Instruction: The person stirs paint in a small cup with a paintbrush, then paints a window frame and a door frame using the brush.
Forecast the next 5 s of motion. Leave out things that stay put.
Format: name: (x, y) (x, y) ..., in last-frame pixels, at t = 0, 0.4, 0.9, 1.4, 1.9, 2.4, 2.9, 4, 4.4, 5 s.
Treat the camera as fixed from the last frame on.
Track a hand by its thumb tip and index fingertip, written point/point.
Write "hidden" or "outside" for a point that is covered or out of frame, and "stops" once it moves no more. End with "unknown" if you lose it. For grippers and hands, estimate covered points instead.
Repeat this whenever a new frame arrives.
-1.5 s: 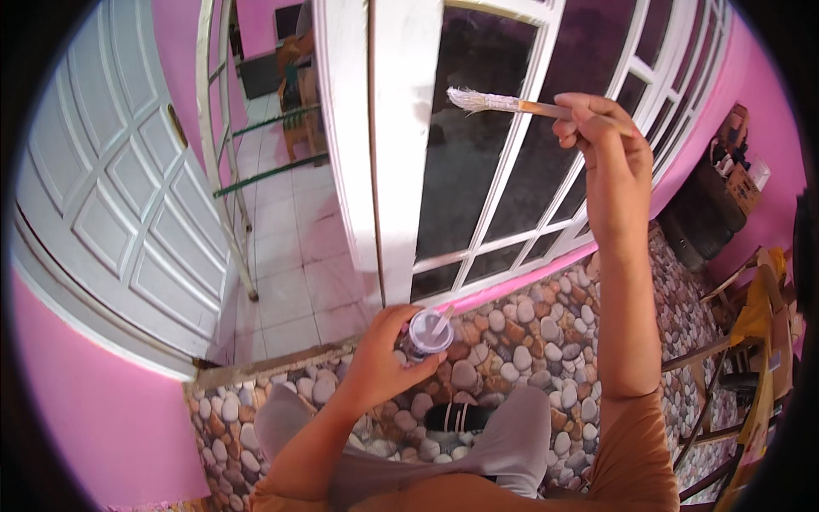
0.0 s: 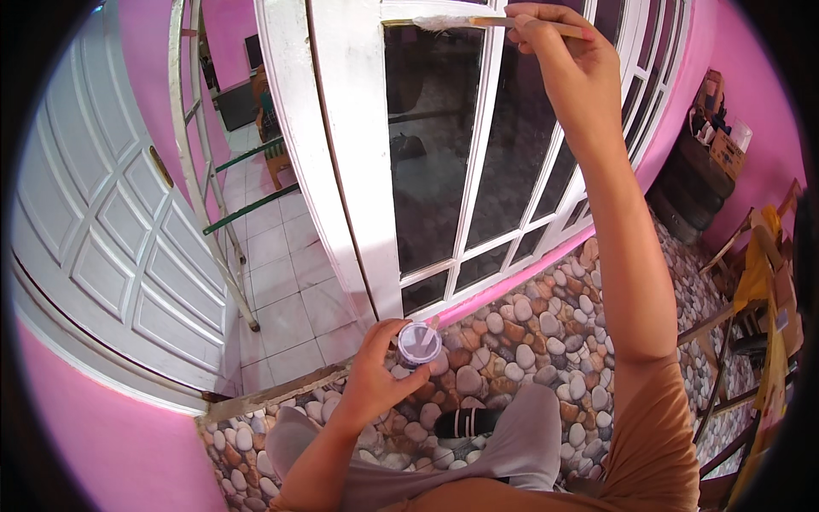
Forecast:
wooden-handled paintbrush: (494, 22) (522, 20) (540, 26) (544, 27) (550, 31) (521, 21) (459, 11) (431, 15) (425, 18) (413, 21)
right hand: (528, 19)/(516, 12) (555, 19)/(544, 14) (569, 23)/(558, 20) (573, 26)/(561, 22) (572, 26)/(564, 24) (562, 12)/(550, 13) (488, 1)/(480, 6) outside/(481, 0) outside outside/(485, 2)

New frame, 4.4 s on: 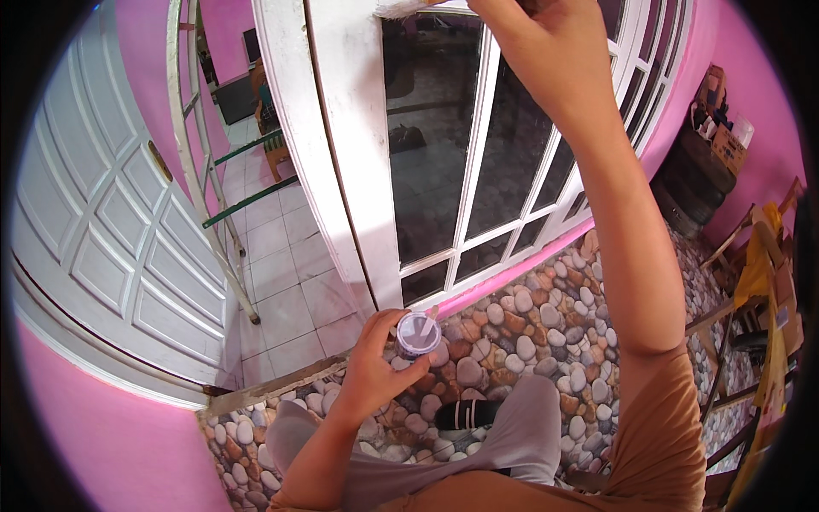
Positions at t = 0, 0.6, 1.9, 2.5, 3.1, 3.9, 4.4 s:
wooden-handled paintbrush: (422, 4) (411, 7) (544, 14) (485, 29) (438, 54) (434, 53) (450, 57)
right hand: outside outside (564, 6)/(560, 7) (508, 43)/(496, 24) (437, 79)/(433, 51) (434, 81)/(428, 54) (462, 83)/(457, 53)

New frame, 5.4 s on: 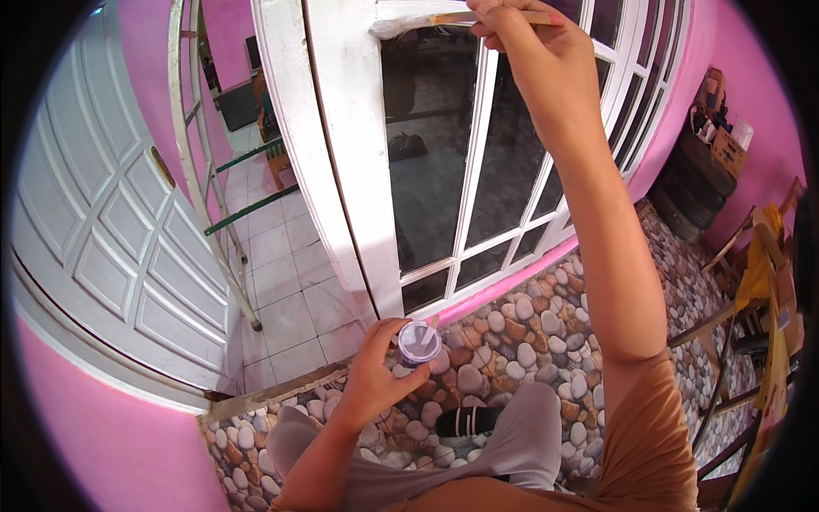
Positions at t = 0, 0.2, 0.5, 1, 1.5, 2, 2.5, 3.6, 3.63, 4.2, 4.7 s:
wooden-handled paintbrush: (461, 18) (481, 18) (482, 13) (596, 78) (560, 262) (552, 280) (524, 326) (500, 276) (500, 276) (502, 273) (504, 270)
small plastic paint cup with stir stick: (418, 343) (418, 343) (418, 345) (418, 344) (414, 344) (407, 343) (393, 346) (387, 353) stops
left hand: (428, 367)/(411, 324) (428, 366)/(411, 324) (430, 367)/(413, 325) (432, 366)/(415, 326) (427, 365)/(410, 327) (422, 365)/(401, 327) (407, 366)/(387, 328) (401, 374)/(379, 334) stops
right hand: (493, 6)/(479, 8) (513, 7)/(496, 9) (517, 5)/(499, 6) (640, 96)/(618, 83) (587, 273)/(574, 266) (571, 285)/(562, 278) (538, 324)/(532, 324) (511, 278)/(504, 278) (510, 278)/(503, 278) (511, 275)/(504, 275) (514, 273)/(507, 273)

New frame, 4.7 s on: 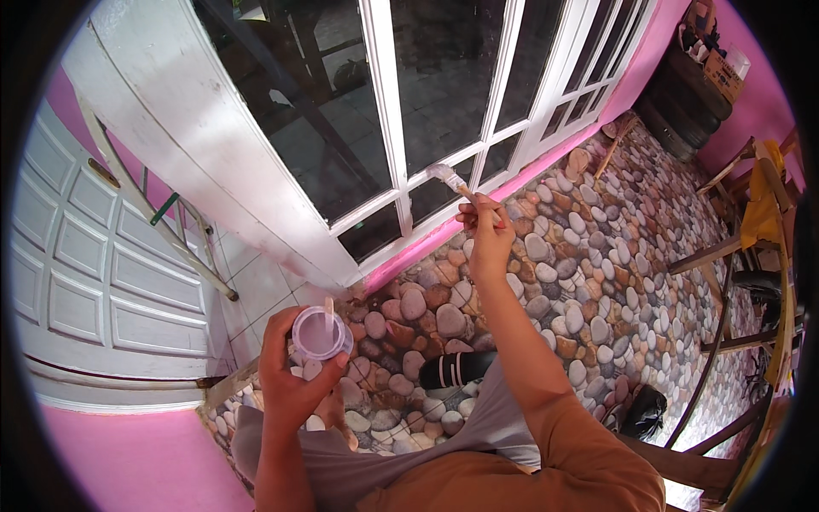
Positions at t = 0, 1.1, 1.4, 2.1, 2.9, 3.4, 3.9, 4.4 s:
wooden-handled paintbrush: (468, 196) (473, 184) (464, 190) (474, 183) (491, 171) (495, 169) (490, 170) (482, 172)
right hand: (482, 198)/(474, 199) (488, 185)/(479, 183) (479, 189)/(470, 188) (487, 181)/(480, 182) (502, 172)/(495, 174) (502, 168)/(496, 169) (500, 168)/(493, 169) (494, 170)/(487, 170)

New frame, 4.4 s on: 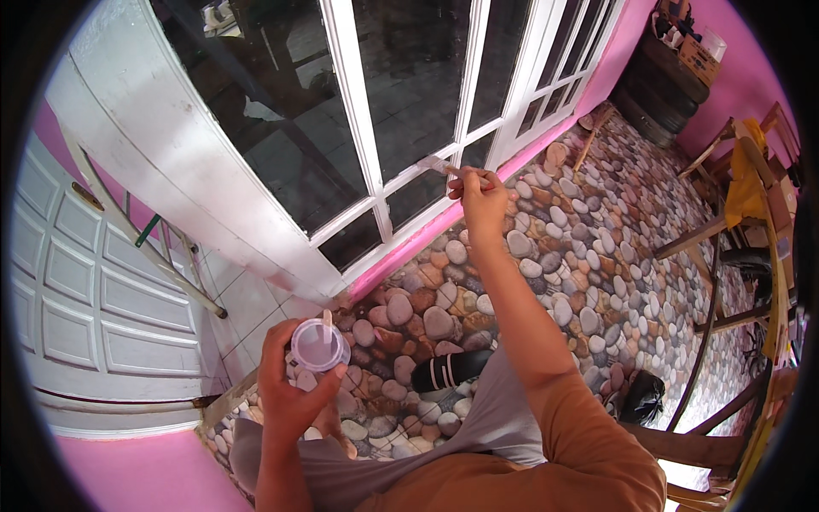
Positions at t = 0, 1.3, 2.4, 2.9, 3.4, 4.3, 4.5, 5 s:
wooden-handled paintbrush: (457, 173) (482, 160) (440, 190) (432, 193) (431, 195) (491, 160) (508, 176) (501, 262)
right hand: (468, 170)/(462, 171) (491, 158)/(486, 160) (452, 188)/(445, 189) (445, 191)/(438, 191) (445, 193)/(437, 193) (501, 157)/(495, 160) (520, 182)/(515, 183) (514, 264)/(509, 264)

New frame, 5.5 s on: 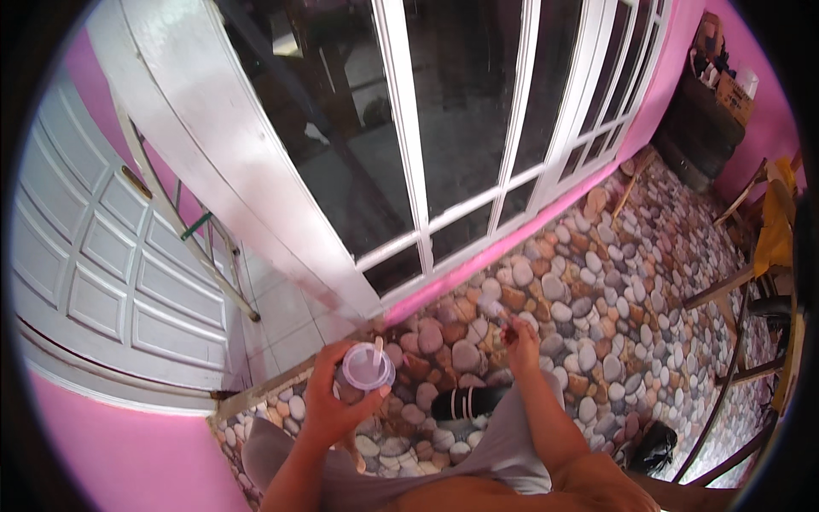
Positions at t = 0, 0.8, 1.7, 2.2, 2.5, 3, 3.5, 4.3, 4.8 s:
wooden-handled paintbrush: (504, 321) (513, 340) (699, 373) hidden hidden hidden hidden hidden hidden
small plastic paint cup with stir stick: (367, 367) (339, 337) hidden hidden hidden hidden hidden hidden hidden
left hand: (381, 391)/(356, 348) (356, 366)/(337, 308) unknown
right hand: (518, 320)/(513, 317) (530, 348)/(526, 346) (745, 356)/(718, 352) unknown

